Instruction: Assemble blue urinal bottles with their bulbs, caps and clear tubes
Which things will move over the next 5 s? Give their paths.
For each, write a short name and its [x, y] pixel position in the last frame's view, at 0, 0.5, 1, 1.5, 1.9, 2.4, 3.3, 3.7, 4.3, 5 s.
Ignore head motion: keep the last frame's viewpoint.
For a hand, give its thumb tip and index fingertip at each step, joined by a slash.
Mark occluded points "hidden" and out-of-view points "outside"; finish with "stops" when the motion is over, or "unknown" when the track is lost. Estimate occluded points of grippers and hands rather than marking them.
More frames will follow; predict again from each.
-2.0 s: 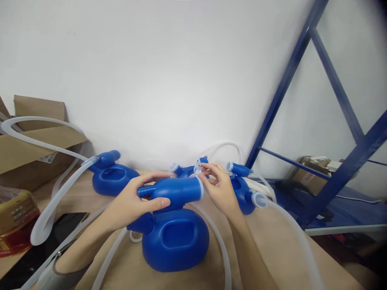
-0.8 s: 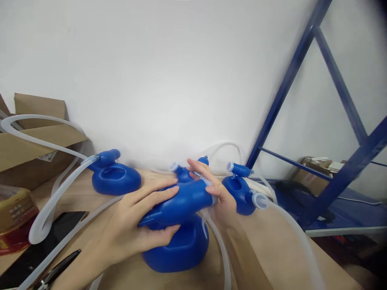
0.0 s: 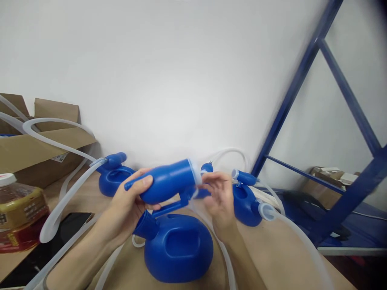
blue bulb with handle and white cap: [166, 181] [157, 172] [162, 175] [159, 178] [153, 170] [162, 188] stops
blue urinal bottle: [178, 247] [178, 247] [178, 247] [178, 247] [177, 250] [180, 246] [198, 230] [197, 230] stops
clear tube with cap and clamp: [224, 251] [224, 251] [224, 251] [224, 251] [224, 251] [224, 251] [90, 260] [88, 273] [108, 273] [75, 278]
left hand: [157, 174]/[160, 171] [146, 165]/[149, 165] [152, 168]/[154, 170] [149, 176]/[148, 161] [155, 177]/[152, 162] [158, 190]/[159, 186] [153, 195]/[150, 200] [155, 195]/[156, 199] [174, 214]/[175, 193] [148, 208]/[154, 194]
right hand: [198, 196]/[203, 178] [192, 188]/[187, 189] [191, 190]/[184, 187] [182, 195]/[180, 189] [170, 224]/[165, 207] [172, 247]/[161, 213] [191, 223]/[185, 198] [191, 224]/[184, 201] stops

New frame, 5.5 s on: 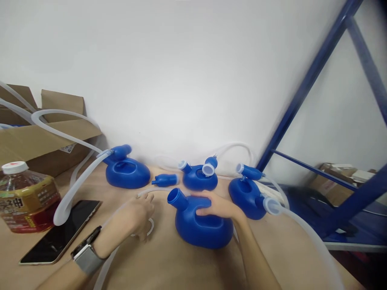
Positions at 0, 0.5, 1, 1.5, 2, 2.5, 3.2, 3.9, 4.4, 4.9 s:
clear tube with cap and clamp: [108, 262] [108, 262] [108, 262] [108, 262] [108, 262] [108, 262] [108, 262] [108, 262] [123, 244] [124, 225]
white plastic ring: [146, 227] [158, 215] [171, 203] [170, 198] [173, 198] [173, 202] [170, 203] [172, 205] [168, 201] [168, 201]
right hand: [195, 214]/[190, 193] [196, 213]/[190, 192] [194, 215]/[188, 194] [193, 220]/[184, 194] [192, 219]/[181, 194] [193, 219]/[186, 196] [194, 219]/[183, 196] [193, 217]/[183, 195] [194, 219]/[185, 196] [194, 220]/[187, 196]

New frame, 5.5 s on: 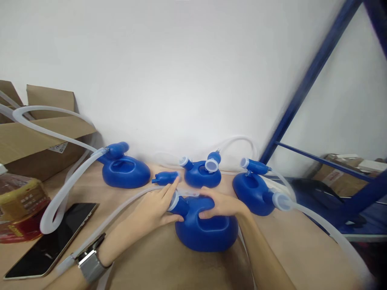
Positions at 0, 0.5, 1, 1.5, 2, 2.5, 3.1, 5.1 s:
blue urinal bottle: [206, 225] [206, 225] [205, 224] [206, 225] [207, 238] [205, 241] stops
clear tube with cap and clamp: [118, 212] [112, 268] [122, 218] [118, 214] [116, 216] [123, 224] [124, 224] hidden
left hand: [180, 219]/[180, 176] [178, 215]/[185, 183] [177, 205]/[172, 186] [176, 205]/[162, 206] [186, 212]/[181, 197] [183, 199]/[179, 204] [182, 202]/[179, 205] unknown
right hand: [199, 219]/[192, 195] [197, 220]/[190, 195] [194, 203]/[190, 193] [191, 204]/[188, 194] [188, 199]/[186, 202] [184, 211]/[184, 205] [183, 214]/[184, 205] [185, 208]/[181, 206]

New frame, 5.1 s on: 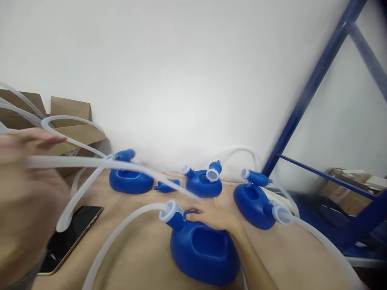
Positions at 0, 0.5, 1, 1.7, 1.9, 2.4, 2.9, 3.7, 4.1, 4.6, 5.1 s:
blue bulb with handle and white cap: [168, 186] [164, 185] [171, 182] [193, 173] [187, 184] [195, 183] [204, 186] [219, 201] [223, 200] [220, 202] [217, 207]
blue urinal bottle: [204, 251] [186, 230] stops
clear tube with cap and clamp: hidden [110, 205] [114, 239] [109, 237] [110, 239] [103, 246] [86, 265] [118, 178] [125, 191] [124, 191] [129, 193]
right hand: [185, 216]/[182, 214] [168, 191]/[166, 176] unknown

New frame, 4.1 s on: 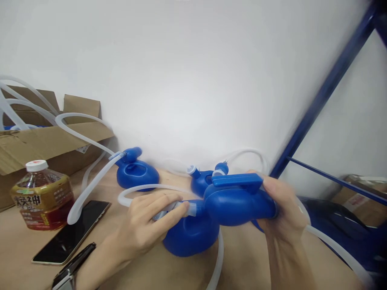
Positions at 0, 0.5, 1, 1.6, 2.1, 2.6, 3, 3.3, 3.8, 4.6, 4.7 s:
blue bulb with handle and white cap: [238, 204] [235, 206] [233, 211] [233, 195] [234, 195] [232, 197] [228, 199] [233, 197] [226, 197] [227, 203] [224, 204]
clear tube with cap and clamp: [136, 189] [135, 189] [140, 192] [130, 180] [131, 179] [133, 182] [133, 188] [135, 185] [134, 181] [130, 194] [130, 193]
left hand: [176, 208]/[188, 207] [180, 218]/[195, 212] [182, 232]/[199, 217] [190, 209]/[188, 209] [186, 201]/[187, 216] [184, 202]/[176, 226] [191, 203]/[176, 230] [192, 202]/[186, 225] [187, 193]/[185, 216] [191, 204]/[182, 234] [193, 204]/[183, 233]
right hand: [265, 179]/[254, 198] [251, 176]/[246, 194] [253, 179]/[250, 200] [254, 173]/[247, 189] [268, 171]/[255, 193] [262, 176]/[253, 196] [255, 178]/[249, 197] [259, 178]/[253, 196] [247, 182]/[245, 193] [254, 189]/[244, 194] [254, 196]/[245, 197]

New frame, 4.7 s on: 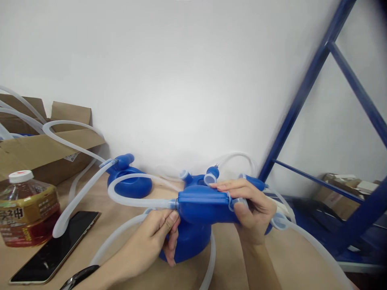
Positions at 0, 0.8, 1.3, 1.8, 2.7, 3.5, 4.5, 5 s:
blue bulb with handle and white cap: [207, 205] [206, 198] [210, 193] [209, 214] [190, 212] [180, 200] [144, 162] [148, 163]
blue urinal bottle: [188, 239] [188, 239] [188, 239] [188, 239] hidden [177, 227] [145, 177] [146, 181]
clear tube with cap and clamp: [121, 200] [116, 189] [124, 168] [115, 206] [129, 244] [215, 267] [145, 208] [95, 184]
blue urinal bottle with bulb and tube: [197, 180] [197, 180] [197, 180] [197, 180] [197, 180] [197, 180] [203, 187] [201, 188]
left hand: [181, 207]/[173, 236] [179, 201]/[180, 222] [165, 196]/[168, 183] [169, 212]/[172, 210] [179, 192]/[166, 194] [173, 209]/[171, 196] [142, 184]/[144, 174] [163, 185]/[165, 185]
right hand: [231, 196]/[225, 197] [227, 182]/[224, 194] [229, 172]/[224, 181] [234, 167]/[213, 179] unknown

